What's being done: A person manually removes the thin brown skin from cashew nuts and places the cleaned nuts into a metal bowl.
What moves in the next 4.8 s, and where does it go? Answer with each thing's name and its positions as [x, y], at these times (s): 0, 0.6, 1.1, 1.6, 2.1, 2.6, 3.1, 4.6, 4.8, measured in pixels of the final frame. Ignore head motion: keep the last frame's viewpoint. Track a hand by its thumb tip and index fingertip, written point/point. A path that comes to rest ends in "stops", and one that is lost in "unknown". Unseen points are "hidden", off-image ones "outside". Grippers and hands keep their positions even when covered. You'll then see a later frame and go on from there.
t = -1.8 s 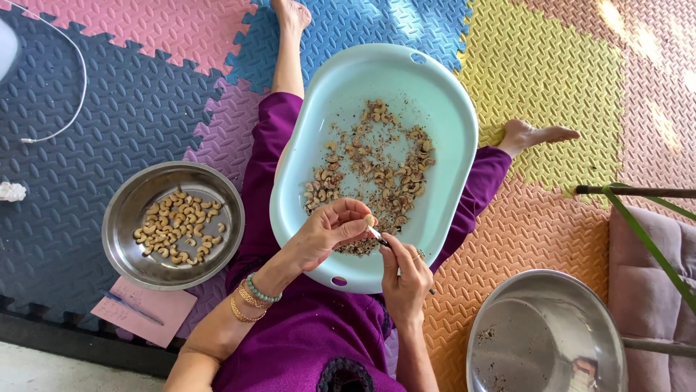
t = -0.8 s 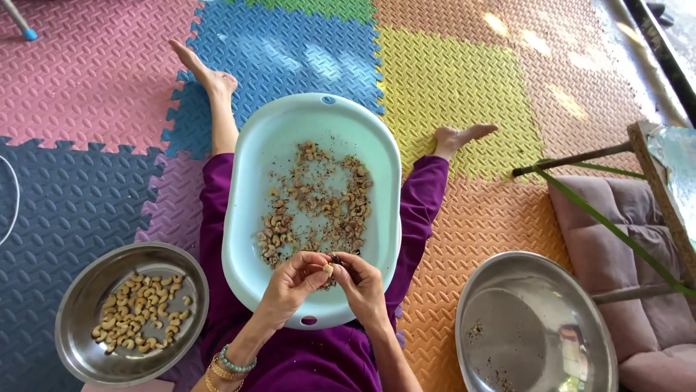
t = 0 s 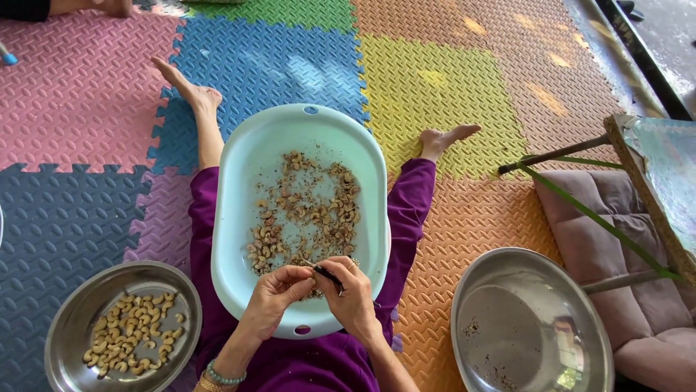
cashew nut: [310, 270] [299, 255] [297, 262] stops
small black-handled peeling knife: [329, 277] [343, 262] [321, 275] stops
left hand: [309, 287]/[311, 276] [295, 272]/[300, 247] [294, 278]/[301, 253] stops
right hand: [316, 278]/[319, 266] [338, 271]/[333, 253] [323, 284]/[316, 268] [322, 280]/[316, 268] [322, 272]/[319, 262] [321, 279]/[315, 266] [320, 272]/[315, 265] [323, 279]/[316, 271] [323, 278]/[315, 270]

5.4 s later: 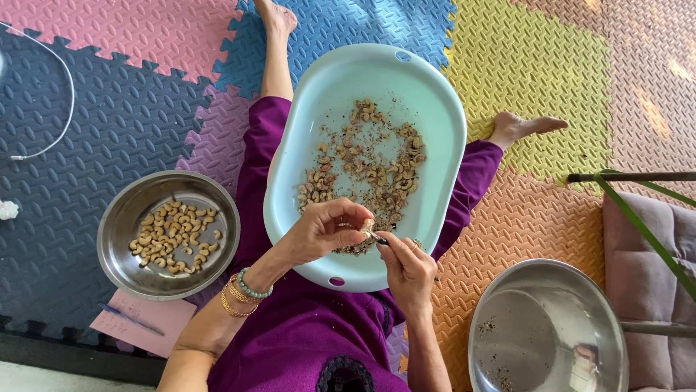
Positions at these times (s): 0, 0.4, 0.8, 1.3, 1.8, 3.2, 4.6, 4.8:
cashew nut: [368, 225] [367, 222] [365, 219] [367, 217] [363, 213] [372, 213] [379, 210] [380, 211]
left hand: [362, 238]/[370, 218] [360, 235]/[367, 215] [359, 228]/[364, 211] [358, 223]/[363, 208] [357, 220]/[361, 206] [366, 218]/[372, 209] [369, 209]/[374, 200] [372, 211]/[376, 200]
right hand: [383, 245]/[379, 235] [384, 238]/[383, 229] [383, 235]/[385, 226] [384, 240]/[380, 228] [381, 237]/[380, 226] [381, 237]/[377, 226] [391, 238]/[388, 223] [390, 237]/[386, 223]

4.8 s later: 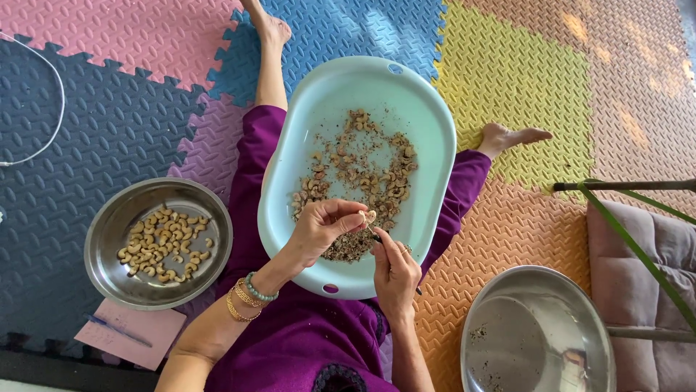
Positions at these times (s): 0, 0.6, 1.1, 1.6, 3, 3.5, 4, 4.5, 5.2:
cashew nut: [370, 217] [369, 212] [371, 210] [374, 216] [368, 216] [363, 209] [366, 210] [366, 208] [358, 201]
small black-handled peeling knife: [377, 236] [379, 235] [380, 233] [397, 222] [387, 227] [380, 235] [377, 232] [376, 229] [381, 224]
left hand: [362, 217]/[365, 206] [364, 219]/[363, 206] [366, 219]/[364, 206] [369, 223]/[370, 210] [359, 220]/[363, 205] [357, 213]/[359, 196] [362, 220]/[362, 205] [360, 215]/[361, 203] [351, 207]/[351, 192]
right hand: [379, 243]/[376, 229] [379, 239]/[378, 226] [382, 238]/[383, 225] [394, 226]/[395, 214] [381, 231]/[376, 223] [382, 241]/[376, 227] [378, 240]/[374, 226] [377, 236]/[374, 225] [383, 232]/[379, 219]

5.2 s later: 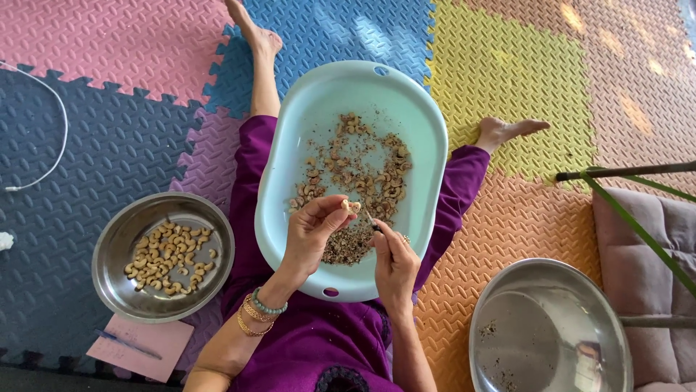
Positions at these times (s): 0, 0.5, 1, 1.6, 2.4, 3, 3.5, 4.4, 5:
small black-handled peeling knife: [376, 228] [369, 228] [375, 221] [369, 228] [368, 225] [369, 227] [367, 227] [367, 212] [372, 227]
right hand: [379, 235]/[373, 222] [370, 235]/[366, 223] [380, 230]/[377, 216] [372, 236]/[367, 226] [373, 231]/[371, 217] [373, 234]/[370, 220] [370, 234]/[366, 223] [370, 219]/[369, 206] [354, 228]/[355, 224]

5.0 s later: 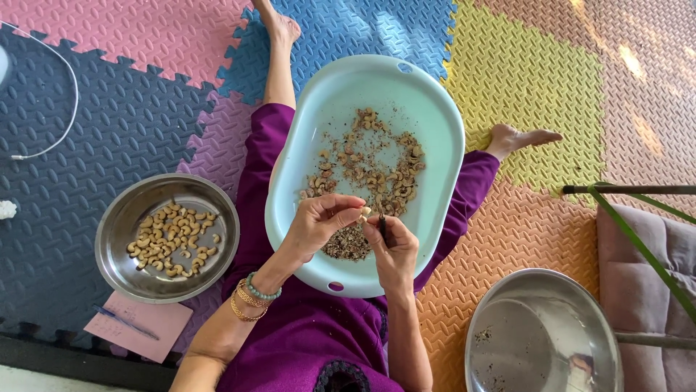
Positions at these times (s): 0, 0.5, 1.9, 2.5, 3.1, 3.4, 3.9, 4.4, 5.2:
cashew nut: [364, 212] [358, 210] [357, 211] [354, 211] [354, 210] [353, 210] [346, 210] [359, 218] [361, 219]
small black-handled peeling knife: [383, 225] [381, 233] [366, 232] [368, 229] [367, 232] [367, 229] [379, 222] [373, 234] [375, 234]
left hand: [357, 211]/[361, 200] [352, 209]/[357, 197] [352, 220]/[349, 207] [355, 220]/[350, 203] [353, 221]/[349, 202] [353, 219]/[350, 203] [344, 215]/[344, 200] [352, 219]/[356, 206] [350, 225]/[357, 208]
right hand: [365, 225]/[366, 221] [367, 234]/[373, 217] [369, 238]/[360, 228] [371, 236]/[369, 222] [368, 239]/[364, 227] [370, 234]/[370, 221] [380, 226]/[381, 214] [354, 233]/[360, 224] [377, 239]/[370, 227]

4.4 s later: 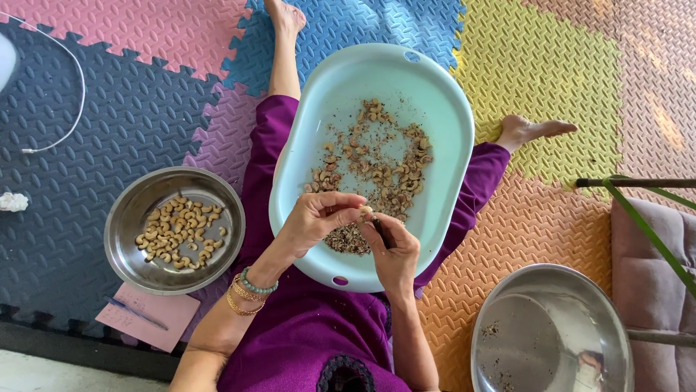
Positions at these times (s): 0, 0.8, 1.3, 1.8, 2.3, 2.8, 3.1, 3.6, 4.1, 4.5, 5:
small black-handled peeling knife: [380, 228] [382, 228] [381, 231] [379, 227] [391, 236] [396, 225] [377, 230] [371, 230] [373, 226] [374, 223] [376, 221]
left hand: [358, 213]/[361, 199] [355, 219]/[363, 201] [358, 223]/[368, 208] [357, 221]/[365, 206] [367, 233]/[376, 212] [357, 226]/[361, 211] [355, 220]/[358, 204] [355, 217]/[354, 205] [356, 214]/[355, 203] stops
right hand: [359, 227]/[366, 217] [383, 233]/[376, 221] [384, 236]/[377, 227] [382, 230]/[380, 219] [373, 229]/[375, 227] [384, 229]/[381, 216] [378, 237]/[372, 225] [374, 236]/[365, 226] [373, 232]/[371, 220] [378, 230]/[377, 217] [380, 226]/[380, 215]

